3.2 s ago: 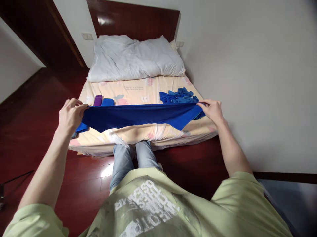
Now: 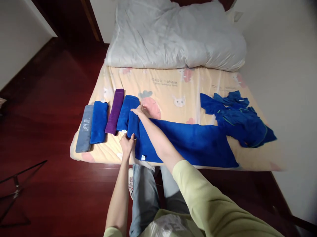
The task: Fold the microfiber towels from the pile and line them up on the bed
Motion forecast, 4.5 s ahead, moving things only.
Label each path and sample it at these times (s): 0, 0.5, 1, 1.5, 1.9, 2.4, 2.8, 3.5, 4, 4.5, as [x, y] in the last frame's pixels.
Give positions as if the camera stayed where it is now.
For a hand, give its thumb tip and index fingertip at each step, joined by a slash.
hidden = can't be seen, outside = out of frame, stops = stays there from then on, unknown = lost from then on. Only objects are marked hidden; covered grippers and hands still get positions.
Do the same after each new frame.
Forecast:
blue microfiber towel: [186, 143] [186, 143] [186, 143] [188, 143] [188, 141] [185, 140] [174, 141] [175, 136] stops
rolled blue towel with white tag: [133, 124] [109, 116] [107, 114] stops
left hand: [134, 133]/[131, 134] [106, 129]/[104, 131] [122, 146]/[118, 143] [141, 142]/[135, 141] [138, 150]/[133, 151] [144, 125]/[142, 122] unknown

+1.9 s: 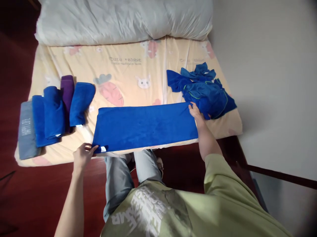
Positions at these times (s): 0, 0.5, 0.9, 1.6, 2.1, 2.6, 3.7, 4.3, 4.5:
blue microfiber towel: [147, 126] [146, 126] [144, 127] [141, 123] stops
left hand: [98, 145]/[93, 147] [100, 117]/[100, 114] unknown
right hand: [190, 105]/[191, 102] [186, 106]/[188, 101] [185, 101]/[188, 97] [182, 98]/[181, 98] [140, 115]/[139, 107] [178, 103]/[182, 97] [174, 124]/[176, 117] [182, 125]/[186, 119] [165, 150]/[168, 140]

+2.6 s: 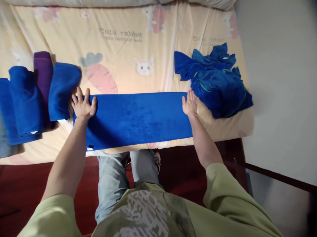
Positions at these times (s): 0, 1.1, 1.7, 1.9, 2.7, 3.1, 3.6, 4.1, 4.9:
left hand: [96, 97]/[86, 90] [98, 135]/[87, 123] [88, 137]/[77, 127] [109, 162]/[109, 149] [129, 186]/[131, 182] [130, 147]/[133, 145] [139, 100]/[136, 96] [141, 101]/[139, 95] unknown
right hand: [184, 97]/[189, 89] [177, 123]/[180, 114] [186, 125]/[192, 117] [164, 155]/[168, 142] [151, 179]/[149, 176] [144, 153]/[145, 151] [143, 144]/[143, 144] [142, 145]/[142, 143] [145, 145]/[144, 146]

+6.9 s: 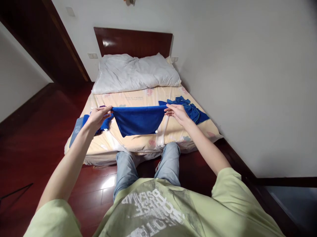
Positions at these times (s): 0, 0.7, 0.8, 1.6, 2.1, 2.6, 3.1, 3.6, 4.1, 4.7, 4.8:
blue microfiber towel: [139, 120] [139, 131] [138, 127] [138, 127] [139, 128] [139, 129] stops
left hand: [113, 106]/[111, 109] [115, 116]/[113, 118] [117, 110]/[114, 112] [127, 141]/[125, 144] [125, 142]/[124, 144] [126, 144]/[125, 147] [125, 140]/[124, 145] [125, 119]/[124, 121] [124, 119]/[122, 119] [132, 134]/[131, 129] [132, 134]/[131, 128]
right hand: [165, 103]/[166, 109] [159, 108]/[161, 110] [157, 104]/[159, 105] [152, 136]/[155, 140] [154, 137]/[156, 139] [155, 139]/[156, 140] [155, 139]/[156, 142] [154, 138]/[156, 143] [154, 138]/[155, 142] [147, 125]/[148, 122] [141, 123]/[143, 119]

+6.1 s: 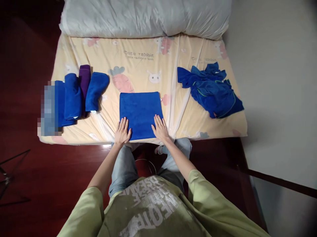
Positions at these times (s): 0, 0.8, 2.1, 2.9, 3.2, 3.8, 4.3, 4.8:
left hand: [131, 129]/[128, 119] [127, 137]/[126, 126] [121, 141]/[128, 132] [119, 138]/[125, 133] [120, 134]/[123, 132] [121, 132]/[120, 134] [120, 131]/[120, 133] [121, 131]/[119, 131]
right hand: [152, 125]/[154, 116] [157, 131]/[157, 121] [157, 135]/[153, 130] [165, 135]/[159, 130] [164, 133]/[159, 132] [163, 129]/[162, 132] [163, 127]/[163, 125] [164, 127]/[166, 124]

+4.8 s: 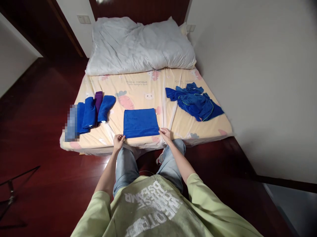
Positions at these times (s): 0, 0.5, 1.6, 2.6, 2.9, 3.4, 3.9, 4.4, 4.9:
blue microfiber towel: [141, 123] [141, 123] [141, 126] [141, 125] [141, 126] [141, 125] [142, 129] stops
left hand: [125, 135]/[123, 136] [129, 138]/[133, 131] [125, 136]/[125, 135] [124, 134]/[124, 136] [125, 133]/[124, 137] [130, 139]/[131, 132] [126, 141]/[131, 134] [125, 135]/[124, 133] [125, 134]/[124, 136]
right hand: [159, 130]/[161, 129] [154, 136]/[151, 131] [160, 134]/[157, 130] [158, 130]/[159, 133] [158, 129]/[159, 132] [157, 136]/[154, 129] [160, 136]/[154, 132] [159, 132]/[159, 134] [158, 131]/[160, 132]

